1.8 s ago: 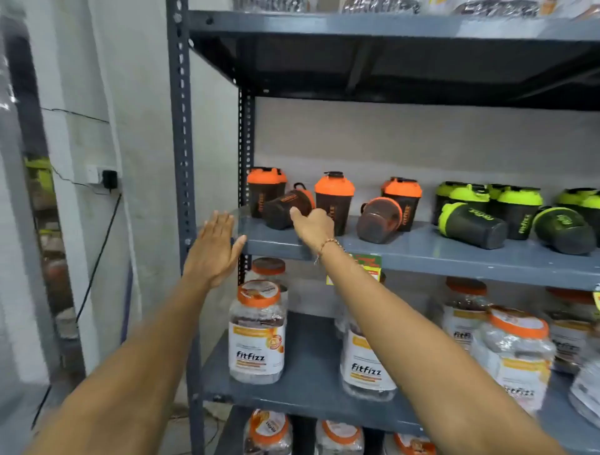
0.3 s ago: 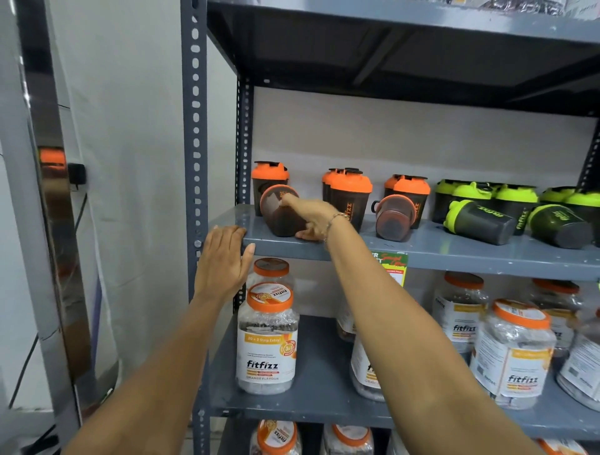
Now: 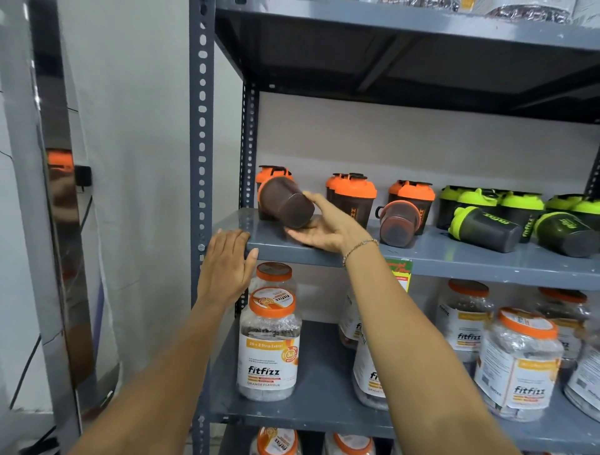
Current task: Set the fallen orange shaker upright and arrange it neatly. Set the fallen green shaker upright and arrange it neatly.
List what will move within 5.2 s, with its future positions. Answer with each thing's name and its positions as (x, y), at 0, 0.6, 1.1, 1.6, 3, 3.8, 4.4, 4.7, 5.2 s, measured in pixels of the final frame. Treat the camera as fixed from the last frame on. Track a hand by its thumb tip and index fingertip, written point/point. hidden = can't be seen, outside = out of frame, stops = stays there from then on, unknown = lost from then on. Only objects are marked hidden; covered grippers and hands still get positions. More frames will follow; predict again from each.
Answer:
black shaker with orange lid: (399, 223) (399, 223) (399, 223) (399, 223) (414, 226) (432, 204) (405, 211) stops
left hand: (253, 249)/(244, 240) (253, 251)/(243, 241) (254, 250)/(244, 240) (281, 251)/(274, 241) (367, 262)/(350, 251) (365, 263)/(351, 250) (363, 263)/(350, 250) (372, 259)/(362, 250) (487, 272)/(469, 263)
right hand: (297, 196)/(294, 212) (277, 224)/(287, 217) (278, 227)/(292, 215) (339, 217)/(337, 216) (420, 217)/(425, 227) (412, 231)/(417, 226) (390, 239)/(402, 234) (447, 225)/(450, 220) (527, 209)/(521, 228)

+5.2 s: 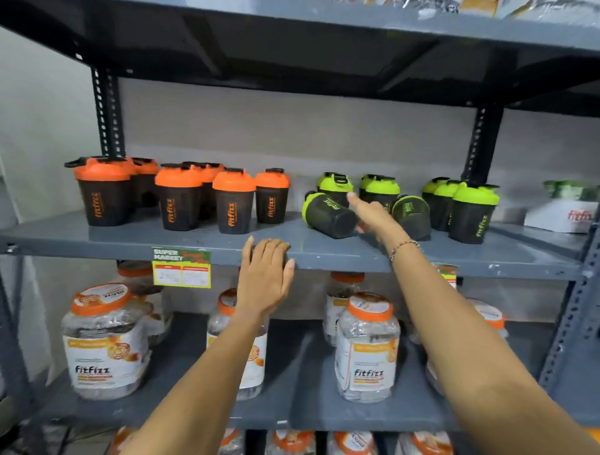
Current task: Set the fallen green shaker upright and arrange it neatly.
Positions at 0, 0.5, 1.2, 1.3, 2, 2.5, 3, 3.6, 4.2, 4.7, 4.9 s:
black shaker with green lid: (329, 215) (329, 210) (324, 200) (325, 204) (321, 205) stops
black shaker with green lid: (412, 216) (412, 216) (412, 216) (412, 216) (412, 216) (412, 216) (413, 217) (410, 198) (389, 208) stops
left hand: (287, 259)/(283, 250) (288, 259)/(278, 249) (289, 259)/(279, 248) (289, 260)/(279, 249) (288, 261)/(278, 251) (354, 260)/(347, 252) (369, 265)/(352, 254) (372, 264)/(357, 252) (372, 250)/(360, 255) (411, 240)/(366, 216) (408, 238)/(371, 217)
right hand: (347, 193)/(351, 213) (337, 206)/(338, 210) (313, 231)/(325, 220) (309, 235)/(323, 223) (307, 237)/(316, 232) (438, 202)/(437, 214) (406, 205)/(419, 221) (400, 218)/(397, 216) (387, 241)/(392, 224) (454, 235)/(500, 224) (455, 236)/(490, 224)

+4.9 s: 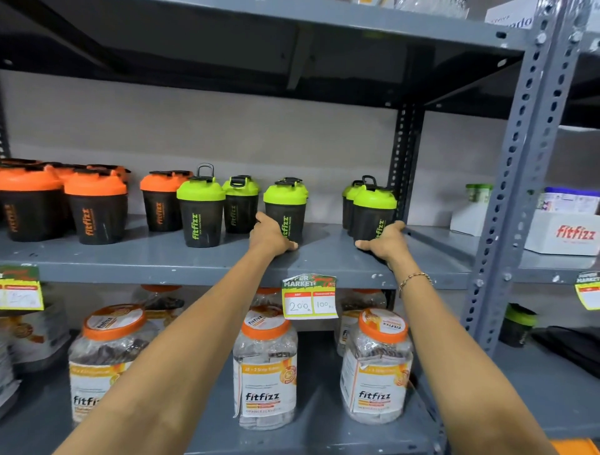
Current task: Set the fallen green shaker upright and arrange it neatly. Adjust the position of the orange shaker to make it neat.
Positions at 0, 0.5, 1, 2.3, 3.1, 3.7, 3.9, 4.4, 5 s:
black shaker with orange lid: (97, 207) (97, 207) (97, 207) (97, 207) (97, 207) (97, 207) (97, 207) (102, 206) (128, 205)
black shaker with green lid: (202, 212) (202, 212) (202, 212) (225, 210) stops
left hand: (300, 245)/(264, 222) (306, 243)/(276, 224) (305, 243)/(273, 228) (241, 241)/(208, 222) (239, 240)/(211, 223) (88, 219)/(80, 213) (18, 217)/outside (39, 232)/(5, 214) (36, 233)/(8, 217)
right hand: (353, 242)/(392, 229) (358, 243)/(394, 230) (361, 245)/(399, 231) (272, 240)/(310, 228) (273, 242)/(308, 230) (181, 221)/(189, 221) (98, 220)/(139, 212) (75, 240)/(130, 220) (97, 239)/(150, 222)

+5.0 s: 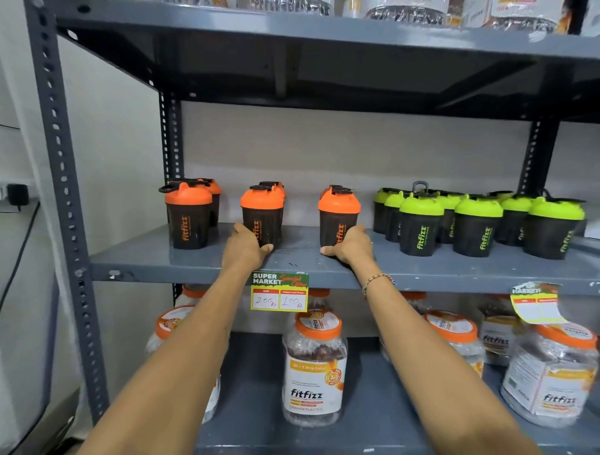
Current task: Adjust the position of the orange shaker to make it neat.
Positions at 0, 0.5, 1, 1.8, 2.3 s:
black shaker with orange lid: (188, 217) (188, 217) (188, 217) (190, 212) (167, 211)
left hand: (270, 245)/(242, 231) (270, 245)/(244, 232) (272, 244)/(244, 231) (204, 239)/(166, 219) (180, 237)/(150, 220)
right hand: (320, 250)/(354, 234) (328, 249)/(360, 236) (326, 250)/(363, 234) (234, 242)/(284, 232) (239, 243)/(280, 234)

